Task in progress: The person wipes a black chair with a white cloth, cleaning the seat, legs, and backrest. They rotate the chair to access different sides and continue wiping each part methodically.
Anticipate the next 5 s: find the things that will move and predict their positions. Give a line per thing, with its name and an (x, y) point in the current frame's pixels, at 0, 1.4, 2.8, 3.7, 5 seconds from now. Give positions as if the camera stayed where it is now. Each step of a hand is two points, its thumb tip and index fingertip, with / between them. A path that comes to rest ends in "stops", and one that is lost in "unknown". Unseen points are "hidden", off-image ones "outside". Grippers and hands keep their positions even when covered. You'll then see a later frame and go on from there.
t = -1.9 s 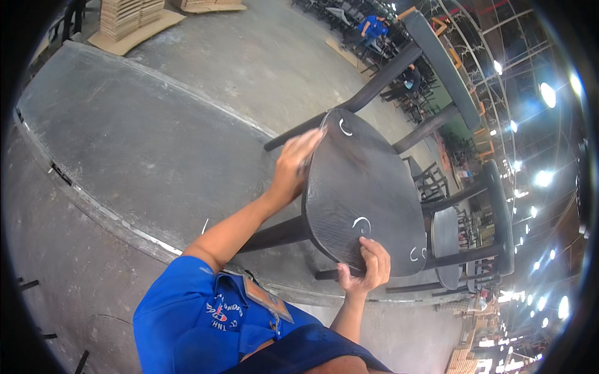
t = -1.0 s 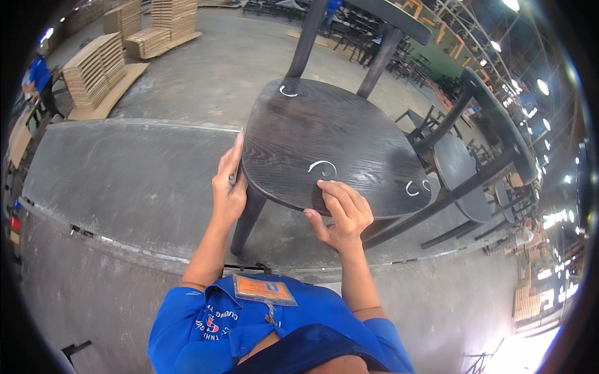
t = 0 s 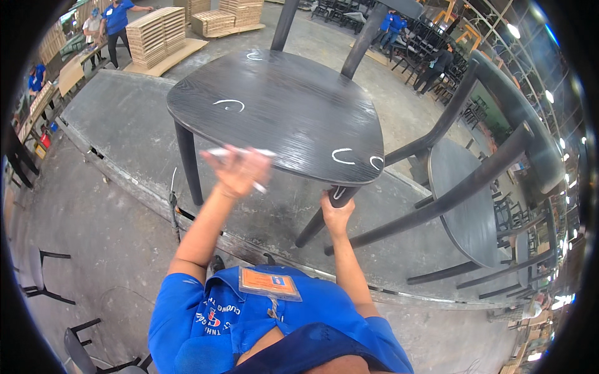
folded white cloth: (245, 157) (171, 104) (300, 157) (210, 131) (374, 190)
left hand: (257, 161)/(262, 152) (183, 125)/(159, 97) (279, 180)/(304, 176) (228, 155)/(243, 155) (376, 213)/(399, 200)
right hand: (323, 193)/(331, 189) (327, 189)/(334, 184) (328, 190)/(336, 189) (326, 188)/(334, 189) (328, 204)/(343, 177)

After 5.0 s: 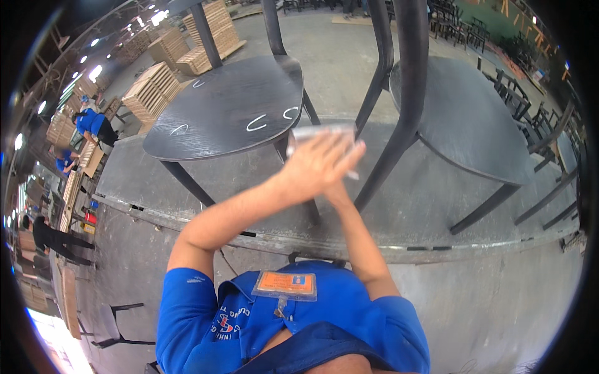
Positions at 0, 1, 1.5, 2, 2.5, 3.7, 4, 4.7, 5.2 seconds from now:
black chair with white chalk marks: (234, 108) (233, 104) (240, 101) (233, 101) (233, 101) (228, 104) (225, 105) (199, 111) (191, 120)
folded white cloth: (323, 140) (326, 98) (297, 87) (288, 61) (295, 65) (298, 108) (301, 105) (284, 169) (328, 227)
left hand: (338, 162)/(355, 139) (215, 116)/(210, 115) (213, 117)/(210, 118) (209, 118)/(208, 121) (210, 118)/(210, 121) (207, 115)/(207, 118) (213, 113)/(211, 115) (236, 126)/(231, 118) (190, 163)/(184, 151)
right hand: (302, 172)/(315, 143) (319, 112)/(322, 85) (289, 95)/(297, 64) (279, 63)/(275, 57) (279, 69)/(281, 60) (290, 121)/(292, 84) (296, 122)/(294, 85) (282, 166)/(276, 135) (317, 226)/(331, 212)

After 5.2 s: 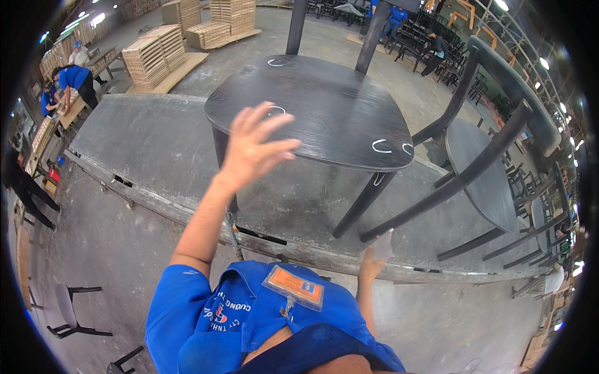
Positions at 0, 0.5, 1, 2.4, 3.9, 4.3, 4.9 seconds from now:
black chair with white chalk marks: (314, 110) (318, 108) (273, 106) (296, 85) hidden (246, 99) (245, 97)
folded white cloth: (382, 246) (377, 205) (320, 193) (374, 186) (351, 120) (349, 116) (347, 184)
left hand: (287, 158)/(294, 144) (227, 110)/(206, 96) (177, 99)/(171, 98) (214, 129)/(207, 126) unknown
right hand: (373, 244)/(386, 233) (375, 196)/(365, 198) (325, 184)/(310, 179) (378, 183)/(361, 182) (338, 126)/(356, 107) (336, 125)/(357, 102) (335, 183)/(348, 162)

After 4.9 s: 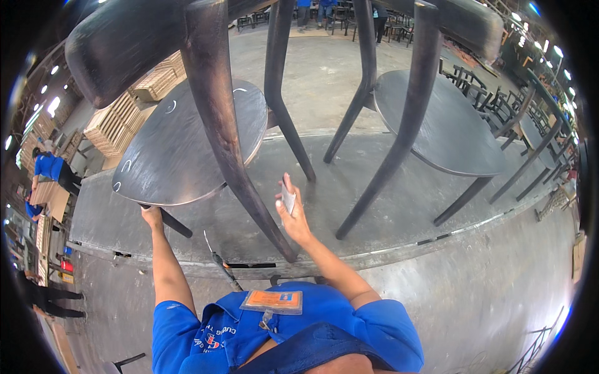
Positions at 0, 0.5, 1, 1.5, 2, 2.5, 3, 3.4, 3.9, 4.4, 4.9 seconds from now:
black chair with white chalk marks: (187, 145) (188, 139) (190, 138) (183, 148) (200, 102) (199, 81) (198, 80) (193, 91) (193, 87) (186, 89) (184, 87)
folded white cloth: (288, 198) (293, 229) (291, 237) (304, 244) (316, 195) (313, 151) (313, 152) (312, 177) (313, 167) (315, 152) (317, 165)
left hand: (154, 199)/(149, 197) (158, 196)/(149, 195) (163, 201)/(156, 200) (157, 231)/(151, 233) (147, 197)/(136, 202) (157, 203)/(143, 206) (157, 204)/(144, 207) (159, 225)/(147, 228) (163, 235)/(151, 238) (167, 237)/(149, 238) (164, 217)/(138, 212)
right hand: (274, 202)/(282, 175) (277, 232)/(293, 206) (277, 242)/(292, 219) (294, 247)/(297, 230) (303, 198)/(307, 194) (295, 161)/(301, 158) (293, 162)/(300, 161) (292, 184)/(300, 178) (294, 175)/(299, 172) (296, 161)/(301, 160) (299, 173)/(304, 171)

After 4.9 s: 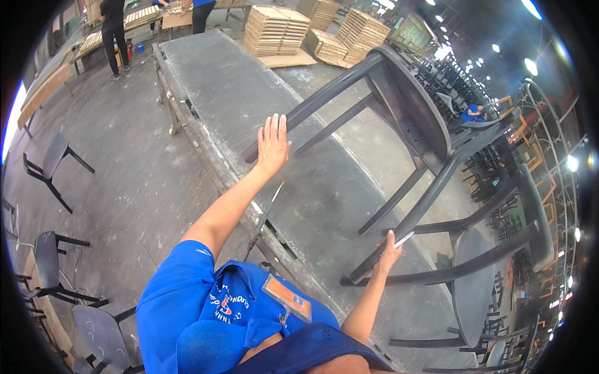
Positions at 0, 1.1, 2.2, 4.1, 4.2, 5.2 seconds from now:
black chair with white chalk marks: (412, 112) (398, 116) (421, 151) (371, 93) (372, 90) (379, 87)
folded white cloth: (403, 239) (379, 250) (380, 93) (274, 130) (279, 118) (334, 71)
left hand: (288, 143)/(283, 116) (342, 73)/(346, 49) (362, 91)/(363, 82) (278, 118)/(275, 98) (285, 111)/(282, 91) (332, 78)/(330, 56)
right hand: (391, 232)/(391, 233) (368, 243)/(376, 240) (390, 105)/(407, 76) (378, 86)/(392, 86) (378, 86)/(392, 86) (388, 80)/(400, 81)

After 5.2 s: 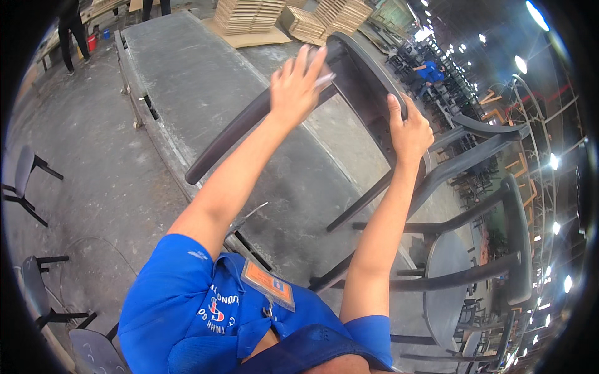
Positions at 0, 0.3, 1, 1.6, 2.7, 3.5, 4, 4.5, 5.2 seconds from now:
black chair with white chalk marks: (376, 101) (377, 98) (378, 97) (386, 99) (368, 91) (358, 94) (369, 97) (370, 100) (381, 117)
folded white cloth: (320, 75) (220, 170) (199, 170) (206, 172) (252, 116) (295, 67) (215, 141) (251, 93) (208, 139)
left hand: (316, 83)/(316, 56) (225, 162)/(219, 142) (205, 164)/(199, 150) (208, 175)/(211, 159) (239, 133)/(261, 123) (289, 82)/(291, 55) (227, 145)/(216, 123) (261, 115)/(247, 93) (219, 147)/(209, 129)
right hand: (390, 97)/(402, 95) (396, 92)/(409, 92) (401, 89)/(415, 91) (407, 90)/(420, 91) (389, 88)/(402, 89) (376, 93)/(395, 98) (381, 90)/(399, 92) (407, 127)/(428, 116) (430, 167)/(439, 178)

